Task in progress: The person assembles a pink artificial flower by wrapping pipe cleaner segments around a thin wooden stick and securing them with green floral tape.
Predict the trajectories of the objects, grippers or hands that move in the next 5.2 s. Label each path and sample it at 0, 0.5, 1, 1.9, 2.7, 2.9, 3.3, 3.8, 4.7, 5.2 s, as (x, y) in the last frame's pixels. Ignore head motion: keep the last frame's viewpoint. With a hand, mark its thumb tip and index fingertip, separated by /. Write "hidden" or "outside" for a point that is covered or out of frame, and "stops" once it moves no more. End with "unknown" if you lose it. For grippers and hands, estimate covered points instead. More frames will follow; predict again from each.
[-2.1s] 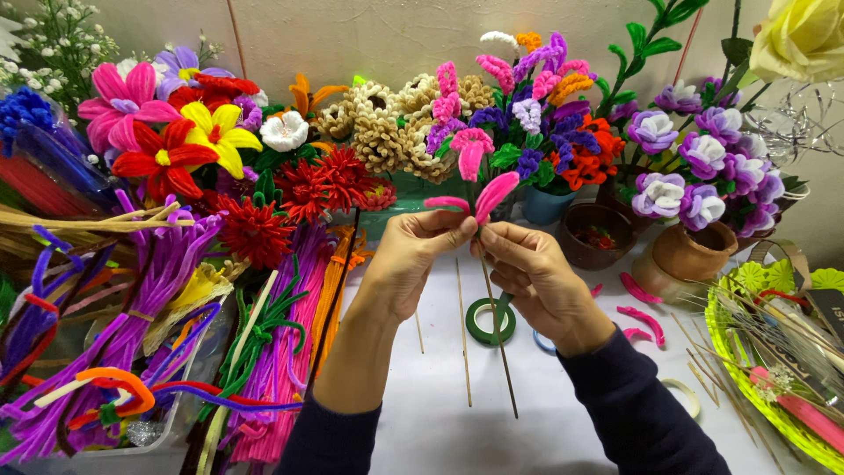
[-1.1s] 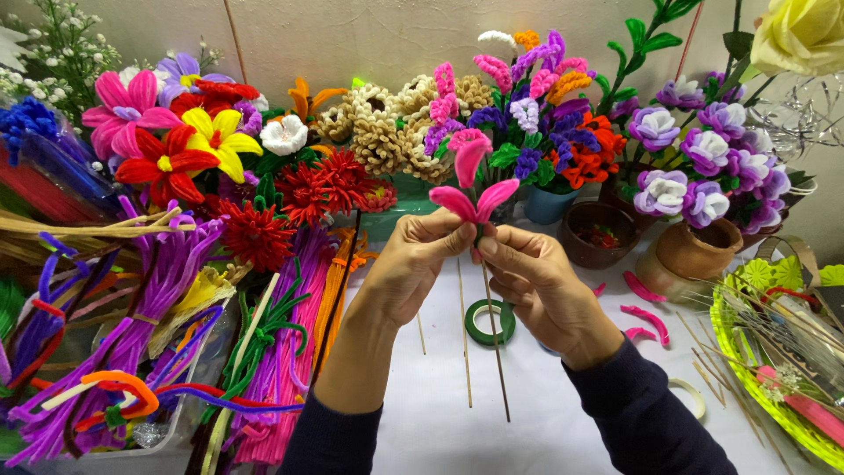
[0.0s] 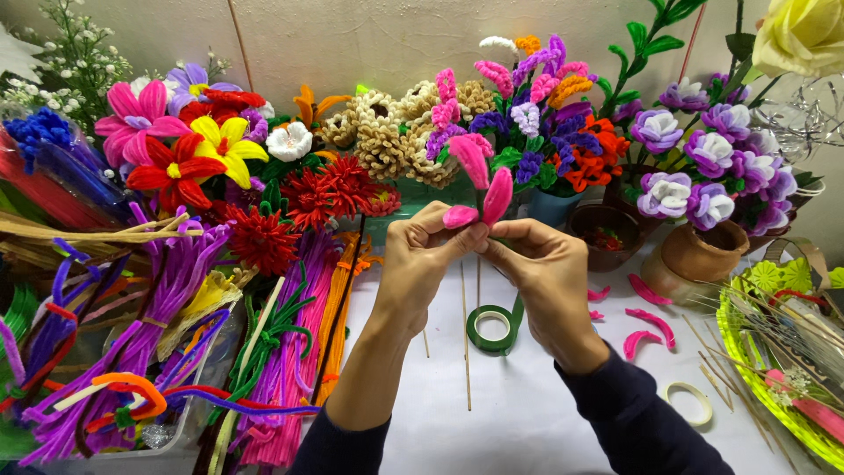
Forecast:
left hand: (492, 225)/(488, 224) (477, 222)/(474, 205) (480, 223)/(470, 211) (481, 223)/(477, 210) (487, 223)/(486, 218) (484, 224)/(478, 219) (484, 234)/(489, 229) (475, 219)/(476, 213) (476, 223)/(474, 221) (477, 213)/(488, 221)
right hand: (466, 238)/(482, 231) (469, 240)/(468, 240) (473, 239)/(473, 241) (474, 233)/(474, 231) (486, 234)/(475, 235) (480, 231)/(473, 233) (482, 247)/(470, 245) (481, 236)/(476, 230) (483, 236)/(472, 232) (483, 236)/(472, 238)

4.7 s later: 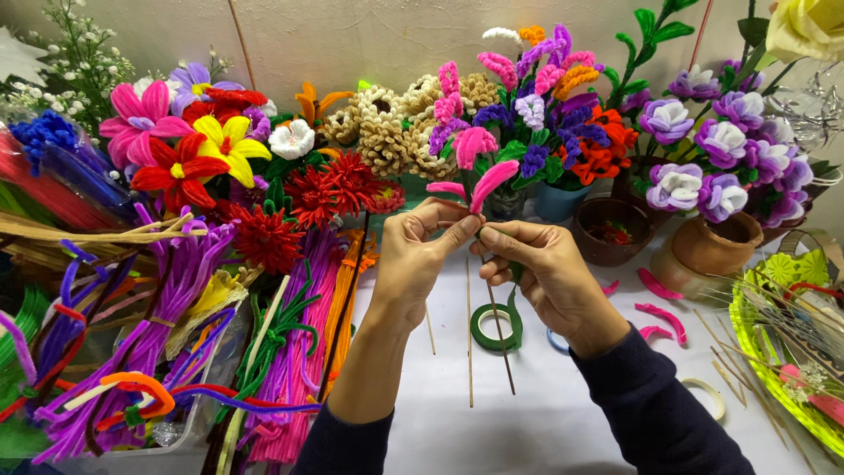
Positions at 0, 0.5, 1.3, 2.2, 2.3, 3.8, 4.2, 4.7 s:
pink pipe cleaner flower on wooden stick: (476, 220) (479, 225) (484, 216) (479, 219) (480, 221) (467, 223) (478, 215) (450, 215)
left hand: (479, 218)/(477, 217) (480, 209)/(491, 217) (497, 216)/(494, 205) (490, 224)/(480, 217) (488, 223)/(486, 218) (476, 223)/(480, 222) (483, 224)/(479, 219) (456, 219)/(451, 220)
right hand: (487, 232)/(476, 227) (486, 232)/(475, 234) (486, 226)/(485, 221) (482, 232)/(484, 230) (481, 231)/(478, 231) (478, 245)/(466, 244) (483, 232)/(474, 231) (615, 260)/(607, 251)

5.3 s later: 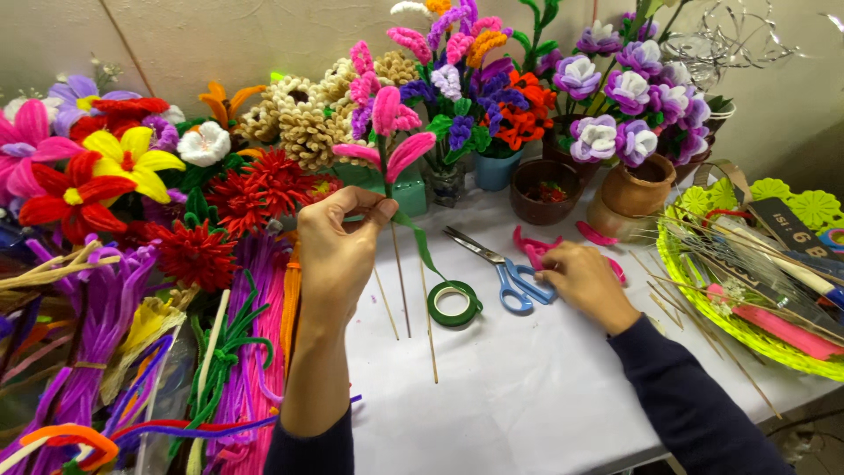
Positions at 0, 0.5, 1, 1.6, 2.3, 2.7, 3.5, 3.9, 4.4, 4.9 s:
pink pipe cleaner petal: (541, 261) (436, 166) (409, 173) (402, 177) (395, 181) (392, 186) (387, 189) (393, 180) (383, 173) (373, 185)
right hand: (539, 276)/(540, 268) (429, 191)/(436, 179) (408, 184)/(412, 189) (397, 202)/(404, 194) (397, 197)/(407, 191) (382, 227)/(392, 200) (399, 220)/(395, 216) (387, 209)/(388, 211) (384, 214)/(389, 206) (384, 219)/(389, 210)

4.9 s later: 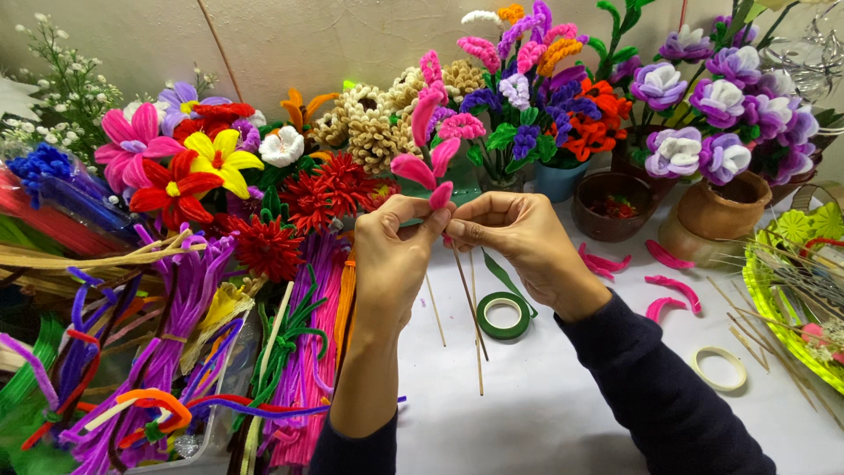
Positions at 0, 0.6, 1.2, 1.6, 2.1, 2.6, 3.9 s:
pink pipe cleaner flower on wooden stick: (439, 201) (448, 195) (443, 197) (442, 201) (441, 205) (438, 208) (462, 211)
pink pipe cleaner petal: (442, 195) (430, 188) (422, 186) (446, 185) (447, 191) (443, 191) (467, 190)
left hand: (452, 205)/(451, 202) (448, 195)/(445, 188) (460, 198)/(453, 198) (450, 203)/(451, 205) (445, 207)/(449, 210) (441, 206)/(439, 208) (473, 226)/(470, 220)
right hand: (446, 228)/(451, 219) (450, 208)/(451, 205) (459, 213)/(454, 212) (456, 219)/(456, 219) (451, 222)/(452, 217) (447, 224)/(445, 226) (563, 220)/(562, 203)

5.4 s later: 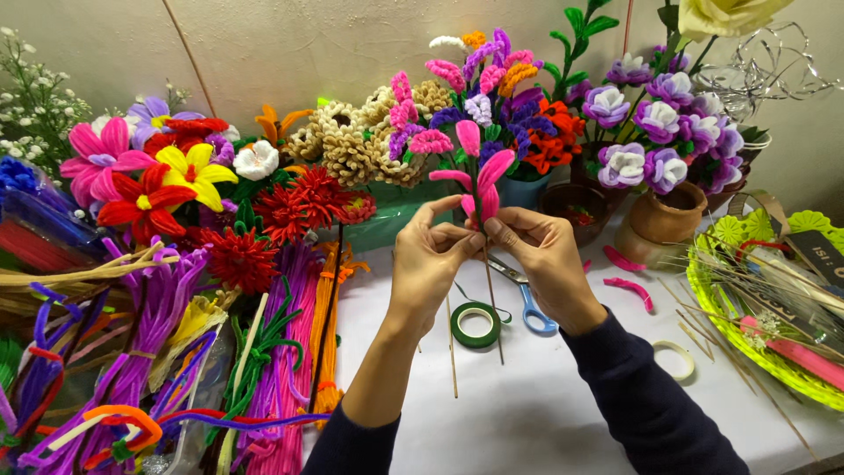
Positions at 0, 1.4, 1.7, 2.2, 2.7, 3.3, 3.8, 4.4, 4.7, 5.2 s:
pink pipe cleaner flower on wooden stick: (480, 220) (500, 224) (500, 225) (498, 226) (493, 225) (455, 213) (466, 220) (486, 216) (473, 218) (475, 219)
pink pipe cleaner petal: (491, 202) (511, 211) (511, 211) (510, 211) (496, 205) (447, 191) (460, 202) (476, 199) (466, 205) (469, 206)
pink pipe cleaner petal: (470, 208) (478, 217) (481, 219) (479, 223) (474, 220) (435, 215) (451, 226) (472, 226) (457, 221) (461, 226)
left hand: (486, 238)/(464, 200) (496, 236)/(498, 232) (496, 240)/(496, 235) (505, 245)/(499, 237) (506, 238)/(494, 233) (468, 218)/(458, 212) (478, 228)/(471, 224) (490, 219)/(488, 204) (477, 223)/(474, 207) (472, 221)/(463, 213)
right hand: (478, 218)/(470, 215) (497, 224)/(495, 233) (497, 226)/(497, 233) (499, 228)/(497, 225) (500, 222)/(493, 210) (453, 267)/(465, 232) (478, 242)/(479, 229) (496, 227)/(495, 226) (491, 231)/(491, 229) (494, 233)/(494, 233)

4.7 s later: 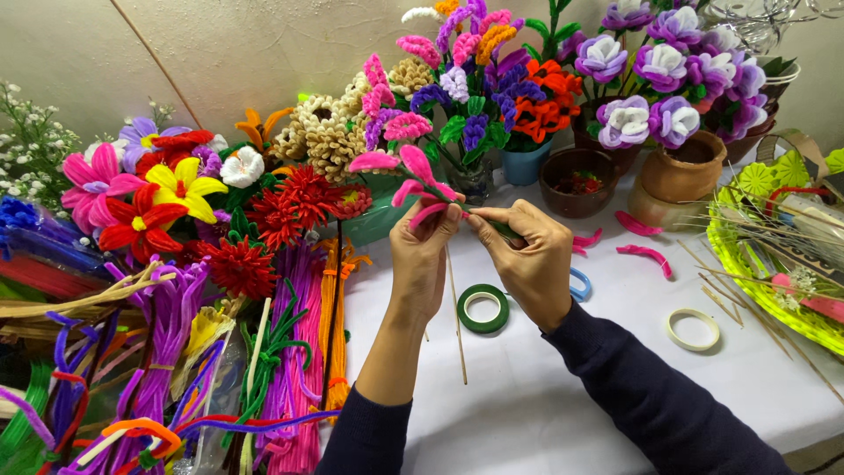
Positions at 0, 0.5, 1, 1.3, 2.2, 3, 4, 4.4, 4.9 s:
pink pipe cleaner flower on wooden stick: (452, 205) (456, 205) (454, 205) (452, 210) (453, 213) (468, 207) (461, 217) stops
pink pipe cleaner petal: (443, 191) (448, 192) (437, 196) (435, 197) (441, 198) (475, 184) (458, 191) stops
pink pipe cleaner petal: (427, 212) (433, 217) (434, 217) (437, 216) (445, 221) (438, 211) stops
left hand: (459, 209)/(455, 192) (454, 208)/(445, 199) (459, 207)/(444, 209) (461, 209)/(443, 211) (469, 215)/(452, 215) (456, 208)/(462, 203) (470, 211)/(468, 212) stops
right hand: (471, 217)/(470, 215) (475, 218)/(475, 218) (471, 217)/(467, 217) (467, 222)/(464, 227) (469, 223)/(471, 226) (463, 220)/(465, 215) (472, 217)/(471, 220) (474, 215)/(474, 222) (472, 239)/(475, 244)

